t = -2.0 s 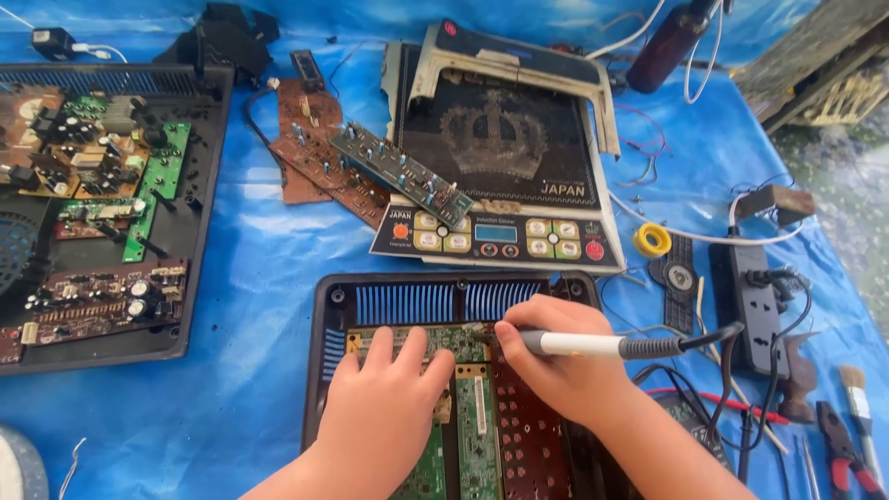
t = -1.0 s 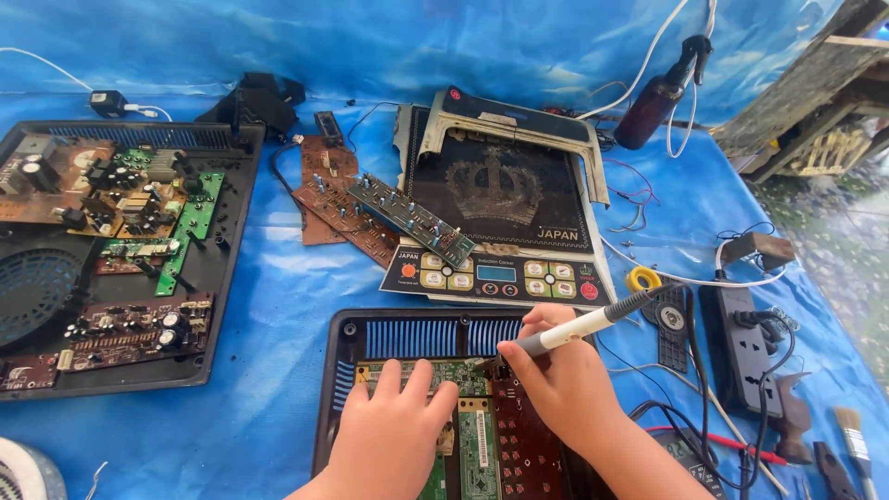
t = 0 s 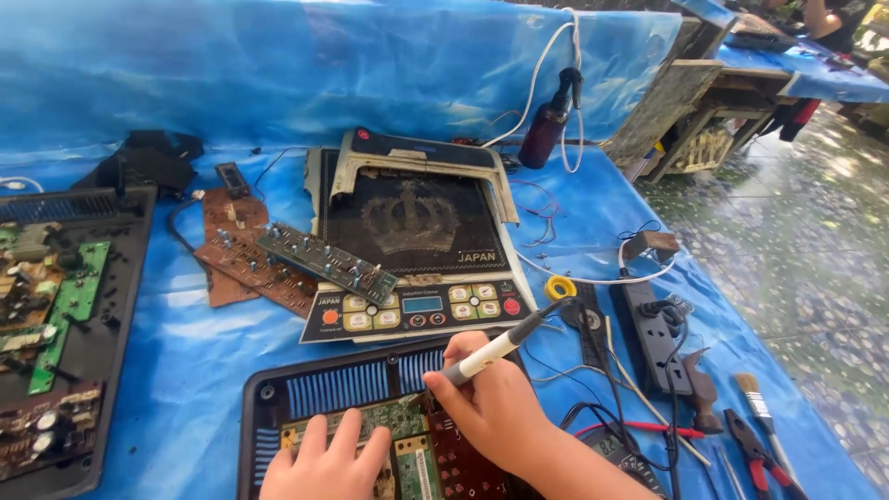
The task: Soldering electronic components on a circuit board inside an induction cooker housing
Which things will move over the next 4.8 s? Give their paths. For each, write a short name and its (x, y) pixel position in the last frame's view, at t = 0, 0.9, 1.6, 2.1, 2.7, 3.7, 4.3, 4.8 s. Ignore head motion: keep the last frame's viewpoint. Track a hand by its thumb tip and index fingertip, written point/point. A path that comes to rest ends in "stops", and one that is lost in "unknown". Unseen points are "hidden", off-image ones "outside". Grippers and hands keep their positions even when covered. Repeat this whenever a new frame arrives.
white and grey soldering iron: (481, 360) (488, 362) (489, 365) (490, 366) (492, 366) (493, 366) (491, 367) (492, 378)
left hand: (387, 462)/(373, 452) (376, 477)/(378, 436) (380, 486)/(381, 433) (367, 468)/(373, 442) (363, 472)/(375, 441) (358, 475)/(374, 443) stops
right hand: (433, 373)/(450, 372) (436, 379)/(450, 372) (435, 381)/(449, 370) (437, 382)/(451, 372) (438, 382)/(452, 372) (439, 383)/(452, 371) (438, 385)/(450, 370) (437, 393)/(450, 374)

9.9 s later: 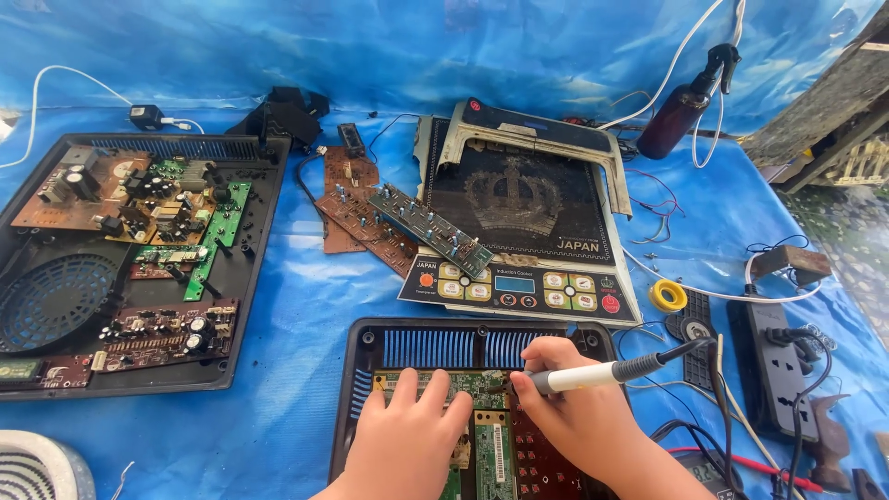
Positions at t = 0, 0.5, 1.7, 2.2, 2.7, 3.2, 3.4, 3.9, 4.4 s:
left hand: (448, 432)/(455, 403) (448, 431)/(454, 403) (436, 430)/(454, 405) (433, 429)/(453, 407) stops

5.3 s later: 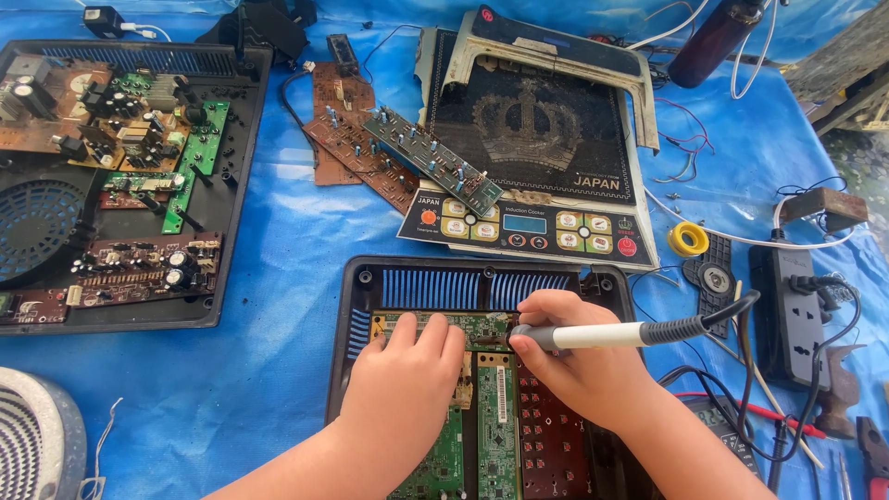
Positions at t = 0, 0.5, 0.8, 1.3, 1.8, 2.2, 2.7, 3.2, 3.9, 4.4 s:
white and grey soldering iron: (589, 336) (588, 338) (588, 341) (591, 340) (588, 345) (588, 348) (585, 354) stops
right hand: (519, 341)/(528, 308) (515, 344)/(523, 306) (513, 345)/(521, 309) (515, 344)/(527, 324) (512, 346)/(524, 326) (512, 350)/(523, 324) stops

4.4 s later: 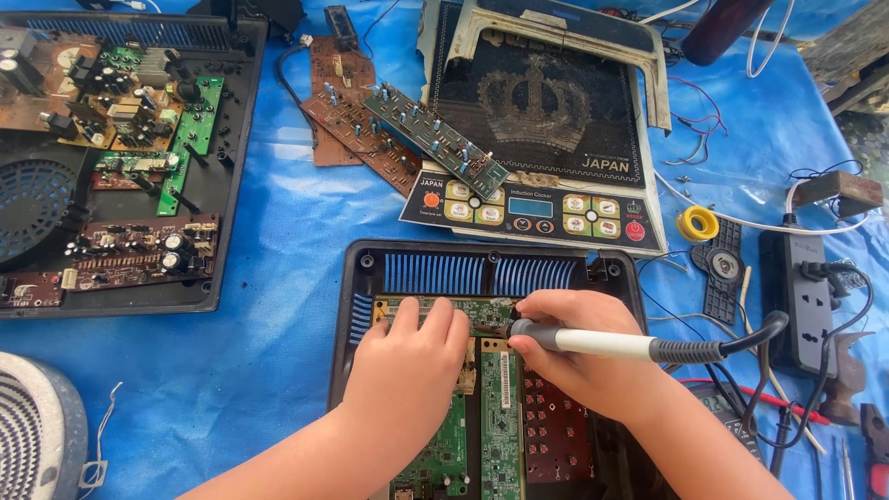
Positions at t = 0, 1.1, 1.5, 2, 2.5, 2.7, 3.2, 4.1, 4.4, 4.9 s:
white and grey soldering iron: (594, 343) (594, 340) (605, 360) (583, 353) (583, 338) (584, 336) (598, 340) (613, 319) (610, 330) (602, 365)
left hand: (429, 347)/(444, 336) (426, 346)/(442, 341) (419, 350)/(441, 338) (380, 290)/(408, 310) (381, 294)/(405, 323) (381, 297)/(405, 323) (369, 302)/(391, 330) (457, 356)/(419, 314) stops
right hand: (516, 340)/(524, 311) (516, 339)/(523, 309) (519, 343)/(527, 309) (498, 358)/(491, 335) (499, 348)/(496, 325) (502, 347)/(502, 323) (515, 355)/(512, 326) (535, 320)/(533, 328) (529, 330)/(529, 327) (514, 362)/(519, 354)

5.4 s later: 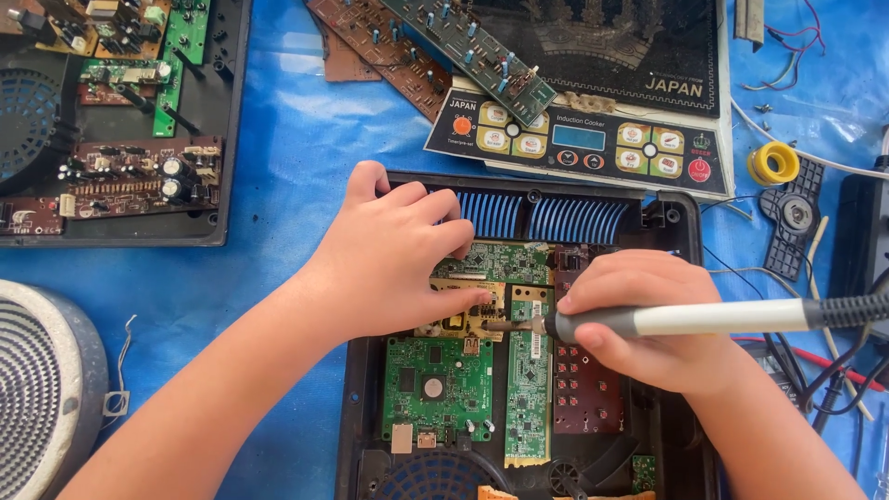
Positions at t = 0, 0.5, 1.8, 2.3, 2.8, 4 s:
white and grey soldering iron: (689, 319) (610, 364) (600, 370) (636, 344) (627, 339) (608, 370)
right hand: (576, 332)/(565, 314) (521, 399)/(494, 362) (518, 402)/(483, 363) (545, 386)/(522, 349) (538, 376)/(520, 344) (527, 421)/(497, 385)

